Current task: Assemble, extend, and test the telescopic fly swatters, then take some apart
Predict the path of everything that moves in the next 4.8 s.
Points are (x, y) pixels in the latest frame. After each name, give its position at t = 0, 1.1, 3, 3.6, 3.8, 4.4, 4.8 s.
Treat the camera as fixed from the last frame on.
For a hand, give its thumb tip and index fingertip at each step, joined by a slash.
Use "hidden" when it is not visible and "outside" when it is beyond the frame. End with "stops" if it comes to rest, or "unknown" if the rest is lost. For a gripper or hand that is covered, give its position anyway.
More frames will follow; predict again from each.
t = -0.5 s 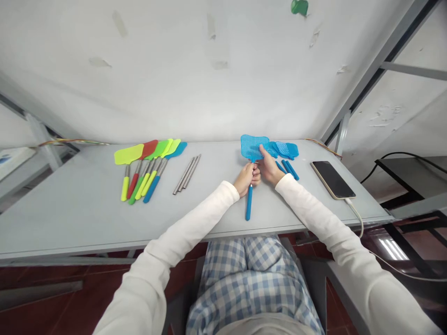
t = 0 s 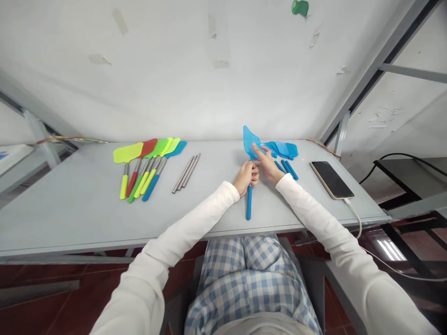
right hand: (253, 145)/(254, 146) (248, 151)/(248, 152) unknown

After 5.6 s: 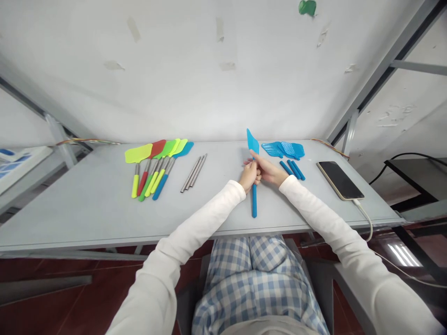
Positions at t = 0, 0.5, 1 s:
right hand: (249, 153)/(249, 162) (254, 151)/(252, 158) (249, 158)/(256, 153)

